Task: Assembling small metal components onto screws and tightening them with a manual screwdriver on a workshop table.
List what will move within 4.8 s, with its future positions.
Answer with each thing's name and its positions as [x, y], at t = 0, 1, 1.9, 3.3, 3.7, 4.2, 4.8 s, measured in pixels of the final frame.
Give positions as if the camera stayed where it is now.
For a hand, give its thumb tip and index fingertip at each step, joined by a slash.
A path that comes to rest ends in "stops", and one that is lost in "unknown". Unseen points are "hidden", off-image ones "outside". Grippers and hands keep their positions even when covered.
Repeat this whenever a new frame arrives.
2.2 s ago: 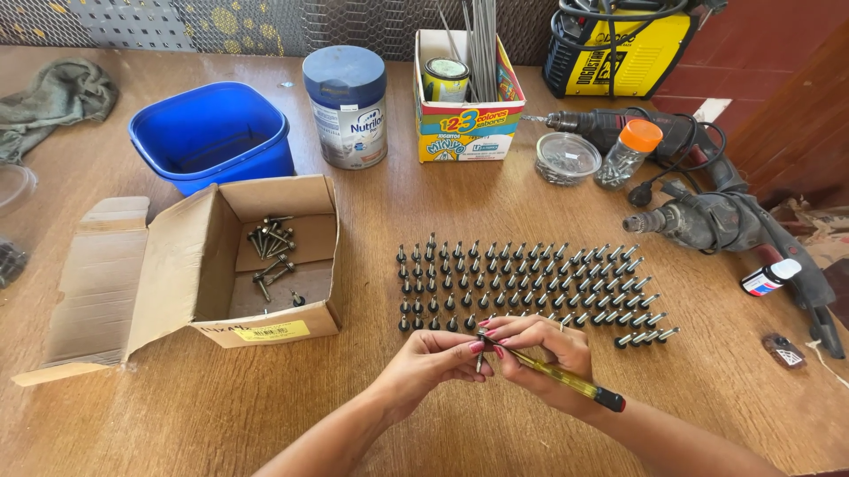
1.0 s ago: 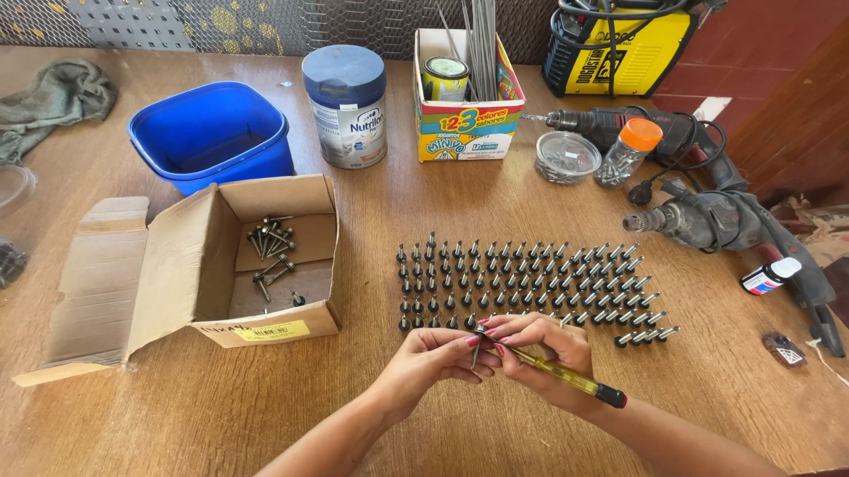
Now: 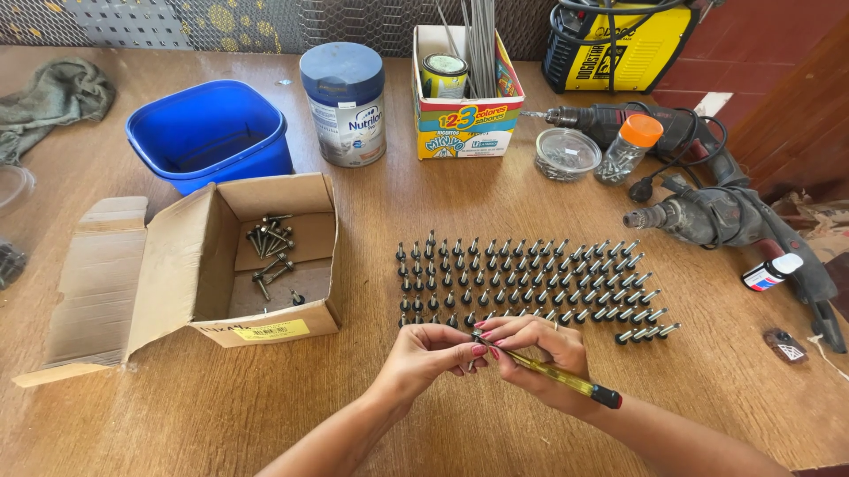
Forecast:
yellow screwdriver with black cap: [550, 371] [552, 367] [552, 366] [554, 367] [552, 367] [573, 337] [564, 317]
right hand: [492, 355]/[501, 353] [494, 354]/[503, 349] [493, 352]/[504, 348] [495, 354]/[503, 348] [495, 356]/[503, 350] [510, 324]/[511, 325] [522, 321]/[521, 315]

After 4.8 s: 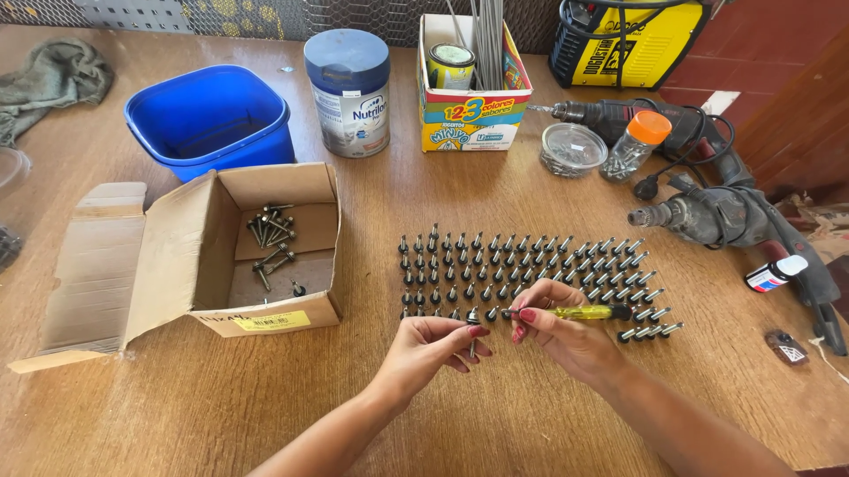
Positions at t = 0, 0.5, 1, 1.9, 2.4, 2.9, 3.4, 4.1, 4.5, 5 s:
yellow screwdriver with black cap: [568, 313] [567, 311] [569, 336] [544, 373] [584, 303] [578, 307] [570, 312] [582, 355] [577, 361] [564, 363]
metal screw with black washer: [472, 333] [475, 326] [474, 328] [483, 334] [468, 323] [465, 318] [464, 317] [466, 320] [474, 332] [482, 344]
left hand: [478, 331]/[490, 336] [473, 327]/[491, 323] [471, 326]/[492, 331] [485, 343]/[498, 346] [464, 319]/[486, 327] [465, 319]/[482, 326] [459, 318]/[470, 323] [463, 318]/[476, 328] [471, 327]/[492, 342] [481, 337]/[500, 350]
right hand: [526, 316]/[525, 311] [526, 313]/[525, 309] [512, 331]/[514, 322] [489, 339]/[483, 322] [543, 300]/[537, 297] [537, 305]/[531, 304] [530, 310]/[524, 311] [523, 349]/[521, 340] [516, 345]/[514, 333] [504, 352]/[512, 347]

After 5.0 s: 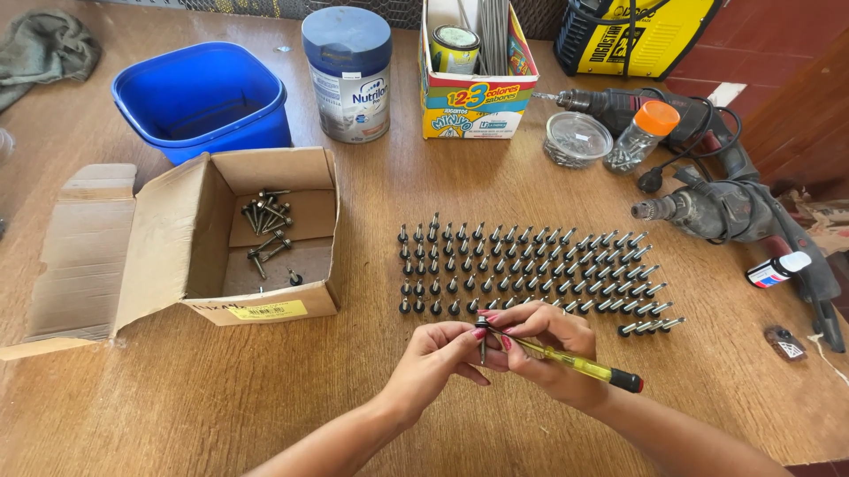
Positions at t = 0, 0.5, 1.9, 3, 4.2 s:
left hand: [483, 330]/[502, 344] [485, 332]/[502, 341] [493, 344]/[505, 351] stops

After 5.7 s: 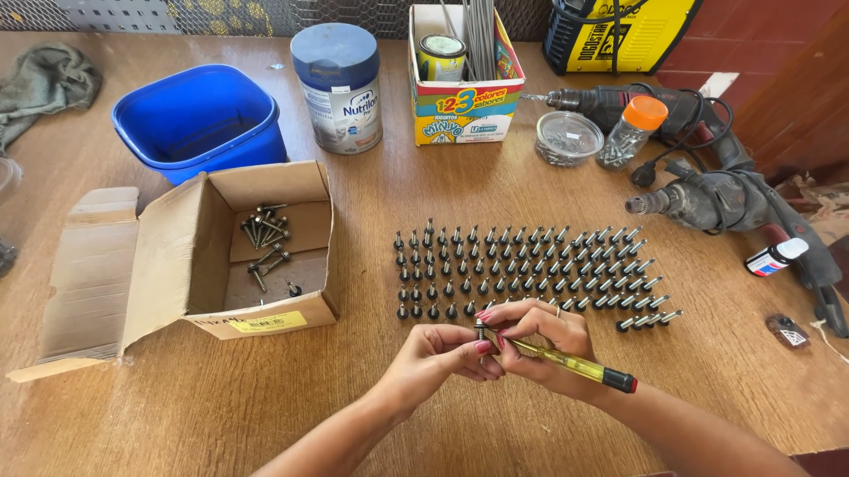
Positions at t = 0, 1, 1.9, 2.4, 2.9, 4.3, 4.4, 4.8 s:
yellow screwdriver with black cap: [562, 359] [565, 359] [564, 363] [557, 365] [564, 365] [547, 371] [544, 373] [535, 376]
left hand: [485, 344]/[500, 355] [486, 345]/[499, 348] [488, 347]/[502, 359] [490, 354]/[484, 344] [487, 348]/[497, 343] [486, 346]/[492, 323] [491, 350]/[495, 324] [490, 356]/[496, 329]
right hand: [495, 345]/[507, 344] [497, 347]/[508, 344] [498, 349]/[510, 346] [494, 349]/[504, 347] [498, 347]/[512, 345] [499, 350]/[481, 326] [492, 349]/[480, 340] [488, 353]/[480, 338]

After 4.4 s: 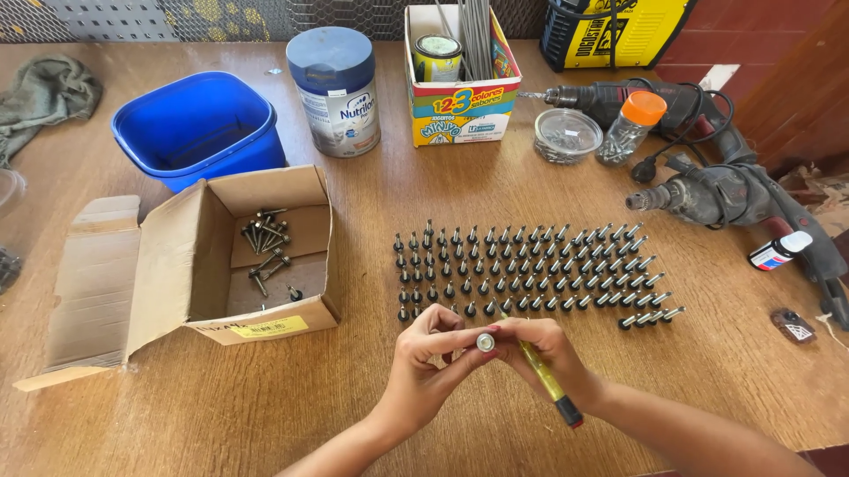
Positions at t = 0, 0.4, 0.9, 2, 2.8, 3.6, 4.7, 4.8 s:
yellow screwdriver with black cap: [544, 375] [535, 378] [525, 376] [596, 355] [656, 345] [516, 342] [547, 336] [548, 339]
metal screw with black washer: [486, 342] [488, 353] [459, 321] hidden hidden hidden hidden hidden
metal screw with black washer: [627, 322] [627, 322] [627, 322] hidden [632, 319] [482, 281] [491, 323] [491, 325]
left hand: [490, 353]/[494, 327] [489, 359]/[494, 332] [460, 330]/[463, 312] [461, 327]/[448, 308] [485, 333]/[485, 330] [483, 288]/[491, 265] [495, 313]/[503, 313] [499, 315]/[507, 316]
right hand: [491, 352]/[479, 343] [487, 356]/[479, 341] [479, 350]/[474, 326] [545, 323]/[557, 305] [668, 330]/[634, 316] [493, 320]/[486, 312] [506, 310]/[493, 303] [504, 312]/[491, 302]

